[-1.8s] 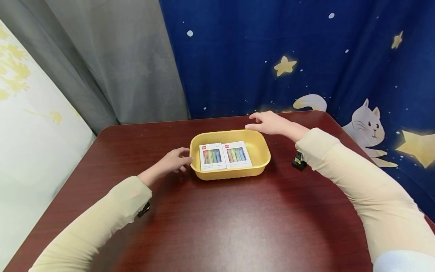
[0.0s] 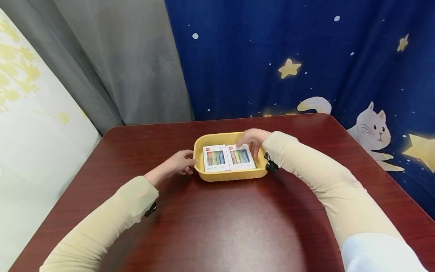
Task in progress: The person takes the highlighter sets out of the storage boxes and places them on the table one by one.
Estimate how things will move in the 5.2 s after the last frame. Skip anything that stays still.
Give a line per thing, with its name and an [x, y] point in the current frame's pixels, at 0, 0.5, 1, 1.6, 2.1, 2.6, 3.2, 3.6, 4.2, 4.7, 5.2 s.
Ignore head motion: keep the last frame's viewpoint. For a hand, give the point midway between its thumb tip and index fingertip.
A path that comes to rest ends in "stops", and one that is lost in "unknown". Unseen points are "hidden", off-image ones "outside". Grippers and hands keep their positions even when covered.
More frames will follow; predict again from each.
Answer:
white highlighter set box: [240, 157] [240, 157] [240, 155] [239, 153] [241, 149] [240, 145] [230, 156] [223, 165] [213, 182] [208, 199] [210, 202]
right hand: [234, 146] [237, 148] [242, 147] [241, 144] [242, 138] [243, 133] [235, 140] [229, 151] [219, 167] [215, 186] [217, 190]

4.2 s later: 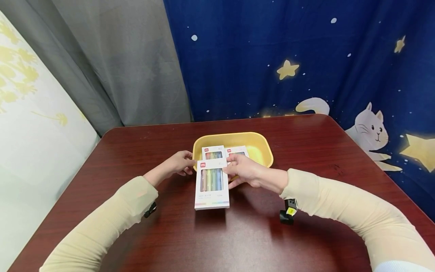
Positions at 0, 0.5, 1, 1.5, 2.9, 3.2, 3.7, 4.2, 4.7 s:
white highlighter set box: [212, 182] [207, 199] [209, 203] [210, 207] stops
right hand: [218, 167] [213, 186] [216, 190] [215, 196] [221, 190] [219, 184] [217, 161] [219, 143] [219, 137]

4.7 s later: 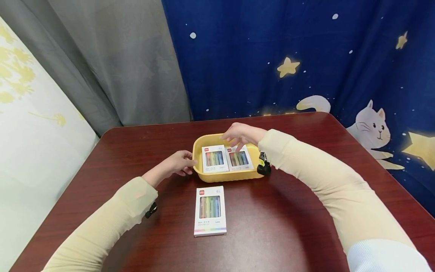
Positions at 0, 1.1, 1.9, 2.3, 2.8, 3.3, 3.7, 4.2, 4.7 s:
white highlighter set box: [215, 159] [215, 159] [214, 158] [214, 157] [212, 155] [214, 155] [217, 149] [221, 149] [226, 158]
right hand: [219, 136] [212, 142] [212, 141] [215, 144] [212, 146] [216, 146] [222, 138] [227, 137] [232, 145]

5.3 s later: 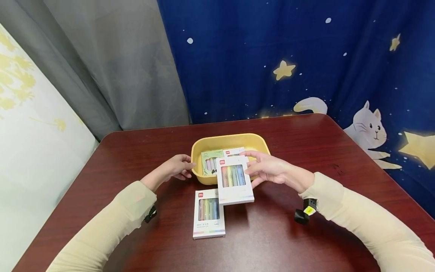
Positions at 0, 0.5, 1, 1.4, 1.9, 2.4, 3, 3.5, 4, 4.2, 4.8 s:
white highlighter set box: [234, 178] [242, 193] [243, 202] [243, 205] [240, 207] [239, 208] stops
right hand: [237, 164] [245, 178] [245, 187] [245, 190] [244, 192] [244, 193] [244, 196] [246, 196] [242, 161] [240, 149] [237, 140]

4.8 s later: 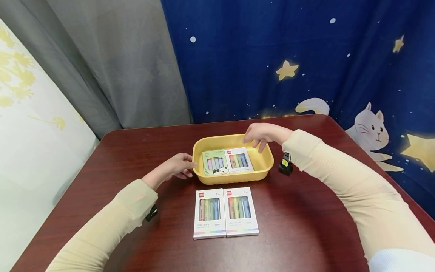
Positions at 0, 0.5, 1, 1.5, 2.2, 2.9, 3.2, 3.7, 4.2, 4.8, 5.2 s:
white highlighter set box: [239, 161] [239, 161] [239, 161] [238, 162] [239, 161] [238, 157] [241, 151] [251, 145] [267, 153] [282, 178] [284, 197]
right hand: [239, 140] [238, 139] [234, 147] [234, 149] [239, 148] [239, 146] [242, 139] [253, 132] [270, 137] [282, 160] [283, 175]

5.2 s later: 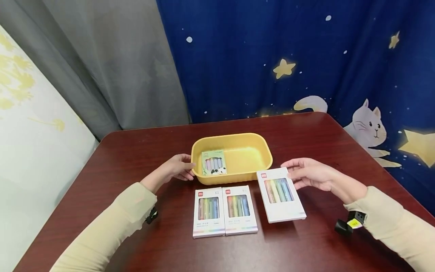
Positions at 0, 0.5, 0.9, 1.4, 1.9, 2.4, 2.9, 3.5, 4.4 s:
white highlighter set box: [280, 194] [275, 203] [270, 203] stops
right hand: [280, 173] [275, 183] [270, 185] [269, 185] [269, 186] [271, 174] [258, 153] [241, 142] [221, 140]

